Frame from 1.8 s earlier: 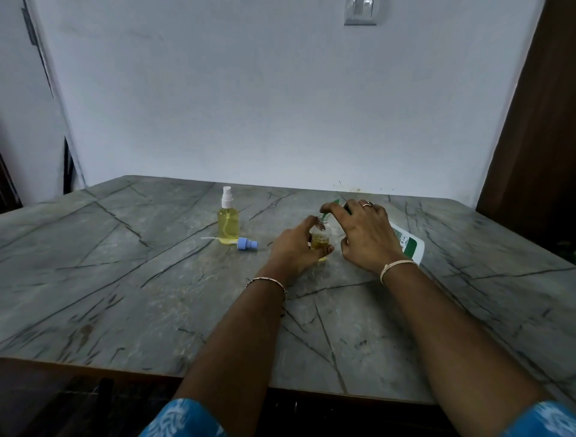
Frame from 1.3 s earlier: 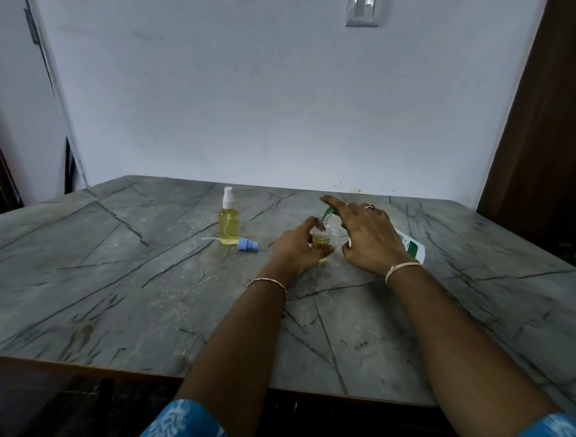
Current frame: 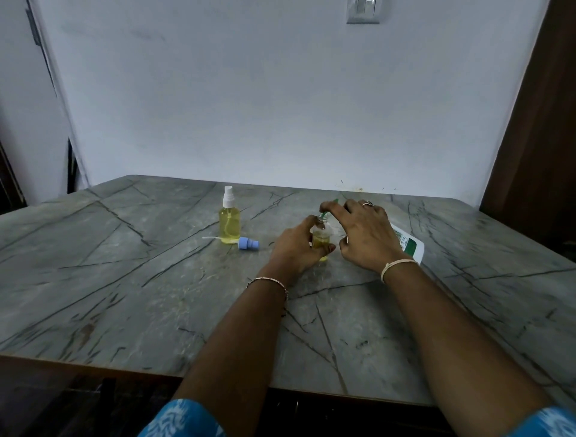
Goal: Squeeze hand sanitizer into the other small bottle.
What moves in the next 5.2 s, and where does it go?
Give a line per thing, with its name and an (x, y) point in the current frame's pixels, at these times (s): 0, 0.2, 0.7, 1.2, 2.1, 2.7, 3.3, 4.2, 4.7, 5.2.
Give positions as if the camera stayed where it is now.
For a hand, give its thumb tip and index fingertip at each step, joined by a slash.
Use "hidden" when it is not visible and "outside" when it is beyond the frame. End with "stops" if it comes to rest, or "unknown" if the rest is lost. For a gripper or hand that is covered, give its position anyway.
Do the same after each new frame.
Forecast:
white sanitizer bottle with green pump: (382, 237) (383, 238) (383, 237) (376, 256) (384, 240) (383, 239) stops
right hand: (340, 238)/(324, 203) (341, 239)/(324, 203) (340, 238)/(324, 201) (342, 258)/(324, 194) (347, 244)/(327, 199) (346, 242)/(325, 201) stops

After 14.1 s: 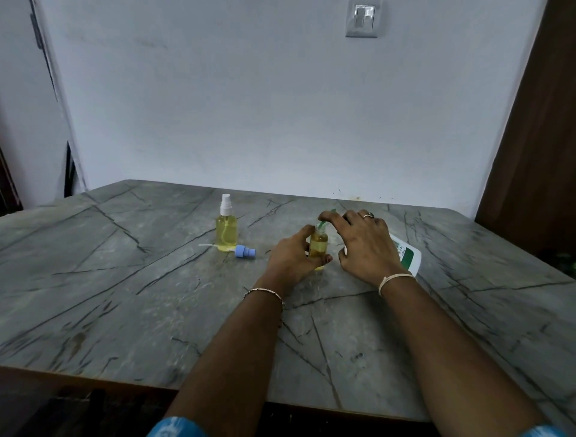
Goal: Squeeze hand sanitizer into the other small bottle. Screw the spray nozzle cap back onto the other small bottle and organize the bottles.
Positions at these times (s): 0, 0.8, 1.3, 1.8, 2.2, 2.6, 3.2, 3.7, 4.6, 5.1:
white sanitizer bottle with green pump: (379, 246) (378, 244) (385, 244) (385, 241) (385, 242) (386, 239) (385, 234) stops
small clear open-necked bottle: (318, 249) (319, 248) (318, 246) (318, 246) (318, 246) (317, 246) (261, 250) (225, 249) (268, 247) (287, 241)
blue spray nozzle cap with tube: (244, 251) (244, 251) (244, 251) (244, 251) (244, 251) (244, 251) (246, 251) (248, 250) (315, 200) (330, 188)
left hand: (333, 253)/(317, 227) (333, 253)/(317, 225) (334, 254)/(317, 225) (334, 259)/(318, 227) (334, 253)/(317, 223) (331, 253)/(315, 233) (277, 258)/(261, 248) (238, 258)/(225, 242) (278, 256)/(265, 244) (298, 252)/(283, 234)
right hand: (338, 250)/(324, 213) (338, 246)/(326, 215) (345, 238)/(338, 195) (367, 218)/(399, 175) (366, 215)/(411, 173) (366, 205)/(417, 172) (284, 236)/(285, 221) (236, 256)/(242, 240) (306, 203)/(307, 199) (320, 189)/(320, 185)

